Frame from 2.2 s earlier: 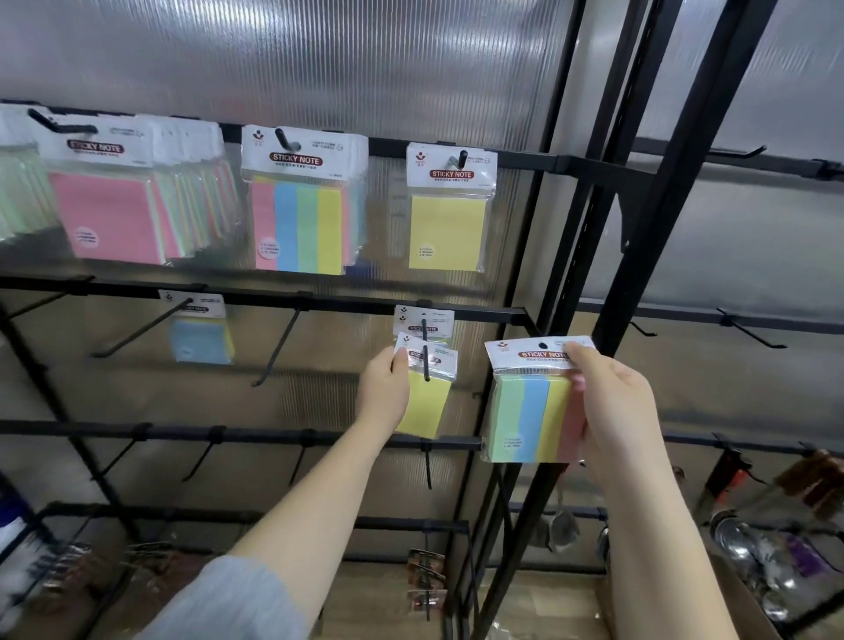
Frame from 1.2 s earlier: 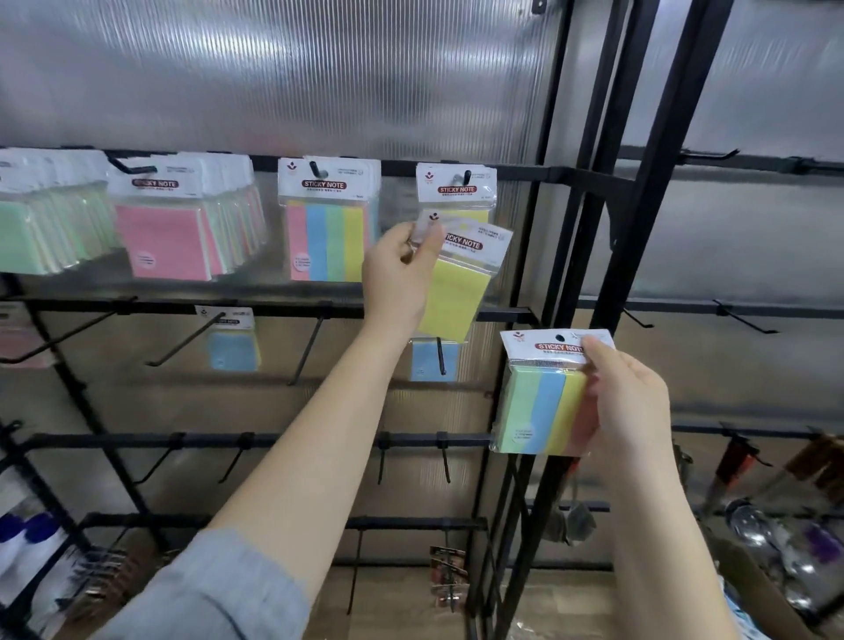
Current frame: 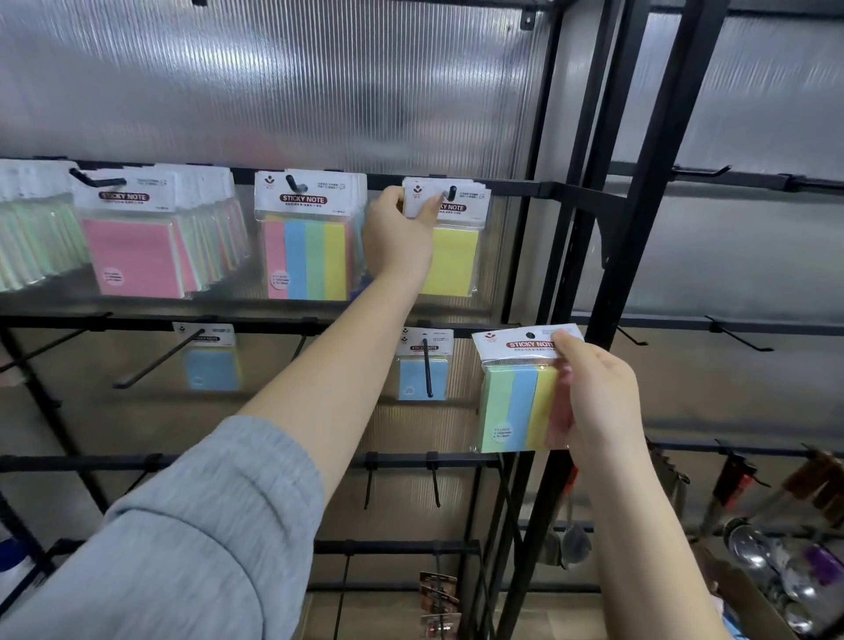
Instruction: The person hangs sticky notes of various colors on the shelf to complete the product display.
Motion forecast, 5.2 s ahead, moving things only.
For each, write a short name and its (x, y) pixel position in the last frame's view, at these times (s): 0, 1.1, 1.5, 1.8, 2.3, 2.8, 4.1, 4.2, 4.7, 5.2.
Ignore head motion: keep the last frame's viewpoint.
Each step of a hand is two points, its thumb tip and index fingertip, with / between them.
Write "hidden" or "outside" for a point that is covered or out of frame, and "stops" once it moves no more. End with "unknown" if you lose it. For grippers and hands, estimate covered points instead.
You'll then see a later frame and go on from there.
green-blue-yellow-pink striped sticky note pack: (525, 389) (393, 389) (257, 405) (250, 385) (283, 241) (286, 232) (298, 239) stops
left hand: (436, 191)/(420, 215) (179, 336)/(192, 341) (78, 357)/(98, 362) (103, 356)/(119, 360) (167, 332)/(178, 335) (170, 338)/(182, 338) (231, 335)/(243, 335) (242, 337)/(254, 337) (285, 334)/(290, 338) (273, 338)/(280, 338)
right hand: (552, 334)/(543, 355) (416, 325)/(390, 360) (280, 343)/(260, 394) (273, 319)/(247, 363) (296, 172)/(307, 224) (298, 173)/(310, 216) (406, 274)/(399, 283) (430, 303)/(419, 311) (458, 374)/(448, 370) (434, 355)/(438, 366)

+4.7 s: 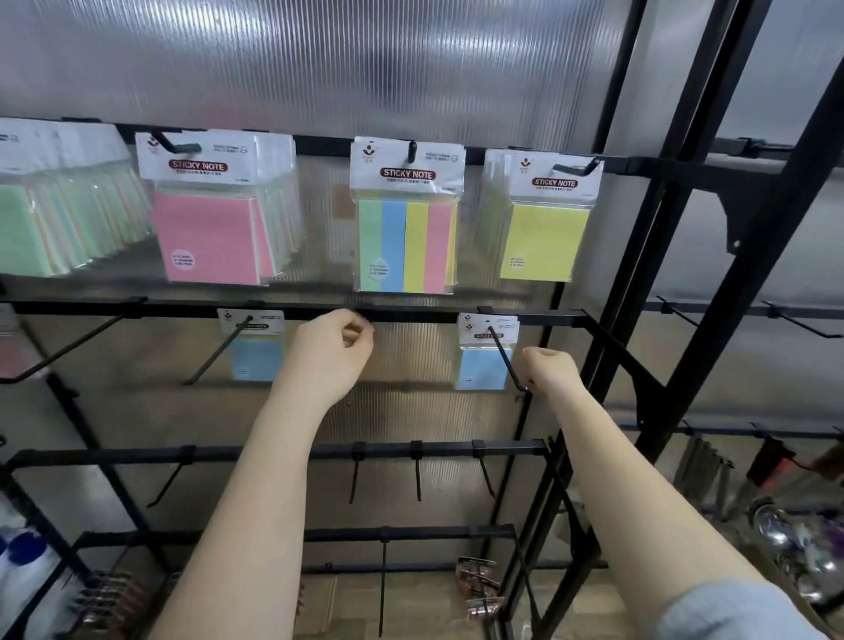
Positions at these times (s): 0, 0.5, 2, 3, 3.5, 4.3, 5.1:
blue sticky note pack: (485, 352) (480, 355) (573, 413) (618, 377) (618, 408) (621, 507) (546, 452)
green-pink-blue-yellow striped sticky note pack: hidden hidden (481, 349) (494, 351) (500, 406) (464, 379) (400, 216)
left hand: (367, 324)/(371, 328) (350, 328)/(355, 328) (464, 341)/(460, 339) (483, 339)/(493, 342) (488, 360)/(485, 389) (455, 314)/(440, 358) (396, 138)/(384, 168)
right hand: (531, 364)/(526, 360) (500, 343)/(503, 355) (618, 367)/(590, 391) (663, 341)/(640, 363) (671, 365)/(645, 392) (698, 443)/(661, 474) (606, 392)/(574, 417)

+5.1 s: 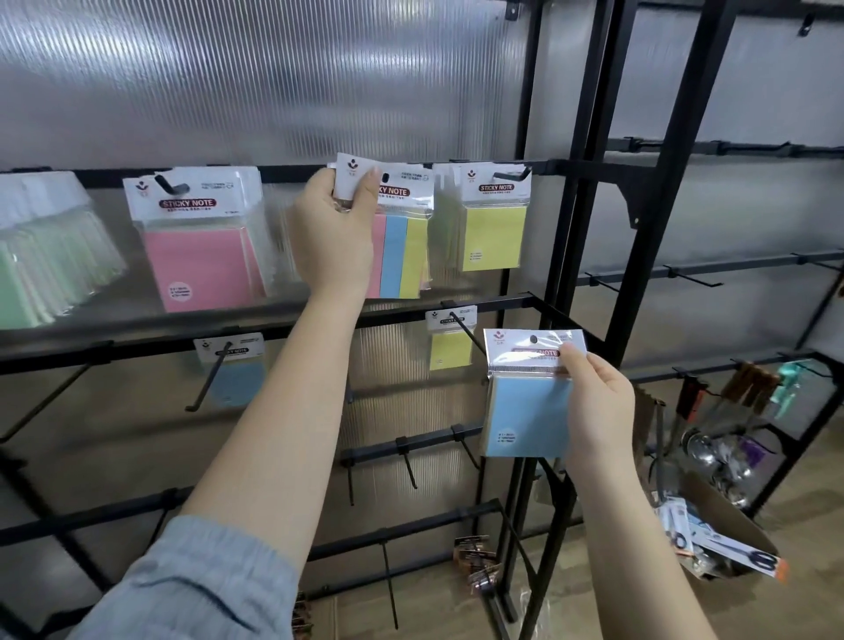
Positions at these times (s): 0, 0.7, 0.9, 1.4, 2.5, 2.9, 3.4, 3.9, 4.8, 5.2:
blue sticky note pack: (531, 395) (507, 377) (503, 378) (477, 372) (58, 470) outside outside outside outside outside
left hand: (373, 165)/(368, 190) (368, 169)/(355, 204) (369, 169)/(348, 189) (345, 201)/(324, 206) outside outside outside outside outside outside
right hand: (565, 345)/(545, 368) (533, 331)/(520, 352) (529, 331)/(516, 353) (502, 322)/(486, 345) (65, 396)/(30, 439) outside outside outside outside outside

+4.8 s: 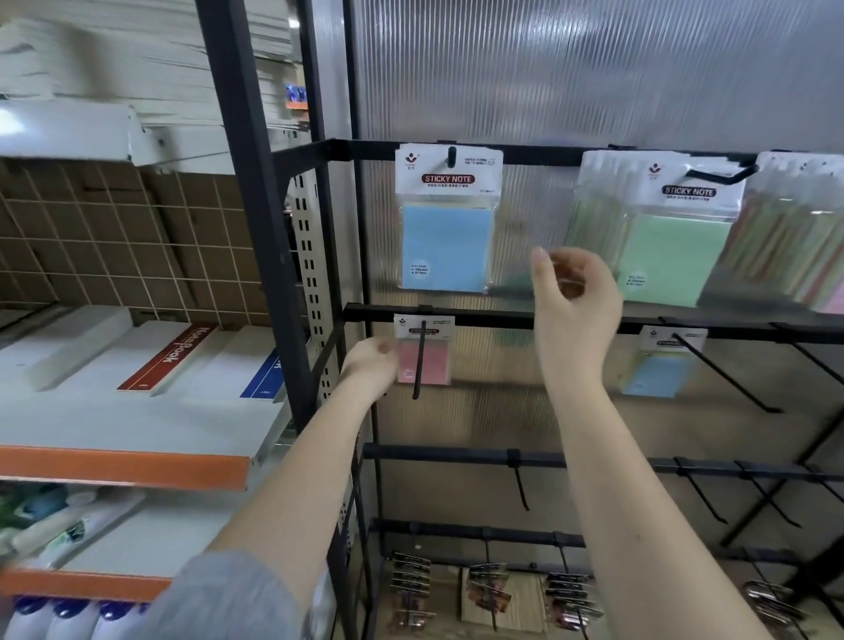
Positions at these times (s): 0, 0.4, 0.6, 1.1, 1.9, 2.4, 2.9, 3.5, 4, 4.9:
pink sticky note pack: (423, 350) (427, 349) (426, 349) (427, 363) (402, 427) (377, 399) (346, 377) (339, 378) (294, 390) (569, 456)
yellow sticky note pack: hidden hidden hidden hidden (422, 349) (422, 349) (421, 346) (416, 393) (392, 451) outside
left hand: (389, 345)/(389, 330) (404, 345)/(402, 341) (410, 344)/(400, 345) (404, 341)/(417, 359) (391, 382)/(389, 410) (358, 352)/(354, 366) (321, 321)/(317, 342) (310, 325)/(306, 336) (266, 328)/(269, 348) (569, 385)/(553, 416)
right hand: (542, 249)/(543, 255) (589, 329)/(584, 331) (598, 333)/(592, 335) (608, 340)/(600, 344) (541, 363)/(541, 368) (481, 345)/(485, 338) (442, 326)/(450, 343) (444, 358)/(436, 382) (454, 388)/(435, 415) outside

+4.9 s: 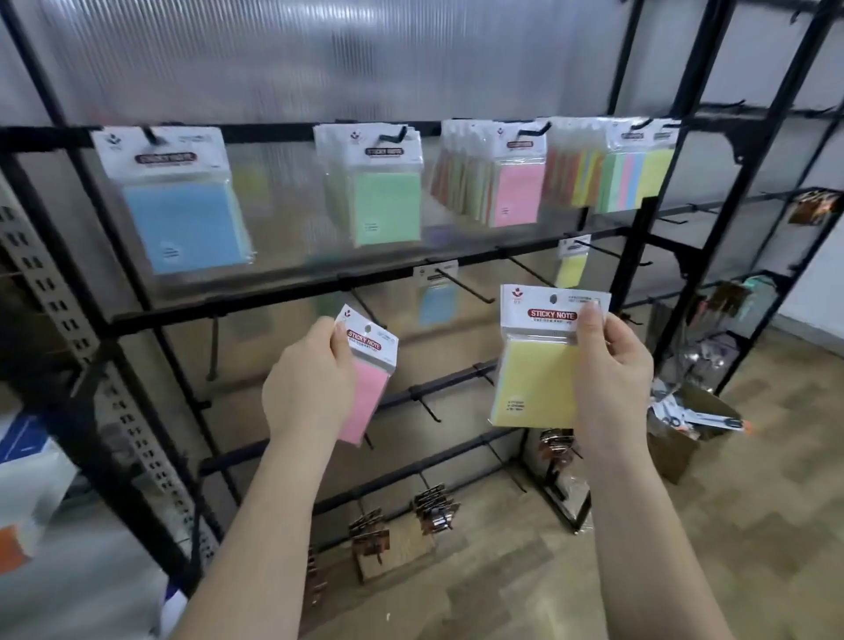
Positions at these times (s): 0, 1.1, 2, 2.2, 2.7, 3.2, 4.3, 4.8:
pink sticky note pack: (356, 376) (569, 302) (560, 300) (563, 302) (567, 300) (587, 285) (516, 252) (505, 181)
yellow sticky note pack: (546, 358) (777, 258) (717, 154) (712, 157) (659, 159) stops
left hand: (335, 319)/(332, 348) (592, 250)/(594, 276) (582, 246)/(586, 261) (586, 248)/(592, 262) (596, 242)/(603, 260) (631, 234)/(632, 252) (559, 193)/(563, 223) (555, 131)/(561, 157)
right hand: (593, 302)/(565, 336) (792, 221)/(757, 250) (719, 121)/(711, 140) (708, 127)/(721, 146) (677, 126)/(675, 130) (688, 163)/(683, 157) (610, 277)/(595, 275) (613, 260)/(598, 259)

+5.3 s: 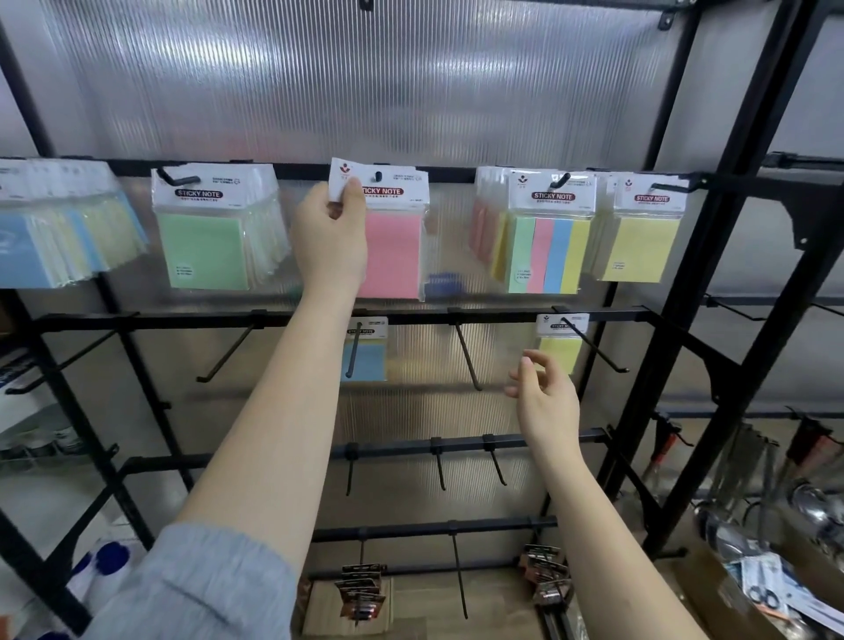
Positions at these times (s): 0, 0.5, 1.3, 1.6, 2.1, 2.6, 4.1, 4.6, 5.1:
blue sticky note pack: (364, 350) (364, 350) (364, 350) (364, 350) (358, 348) (362, 349) (452, 380) (469, 374) (468, 394)
yellow sticky note pack: hidden hidden hidden hidden hidden hidden (360, 346) (365, 352) (350, 381)
left hand: (351, 181)/(359, 213) (357, 183)/(346, 212) (239, 325)/(259, 327) (214, 358)/(228, 347) (228, 356)/(241, 350) (225, 355)/(240, 351) (343, 340)/(326, 340) (350, 332)/(357, 343) (331, 341)/(343, 356)
right hand: (526, 357)/(517, 349) (521, 360)/(514, 353) (413, 344)/(414, 329) (395, 354)/(402, 347) (380, 348)/(379, 353) (376, 338)/(370, 353) (474, 324)/(480, 366) (493, 319)/(494, 359) (495, 336)/(495, 380)

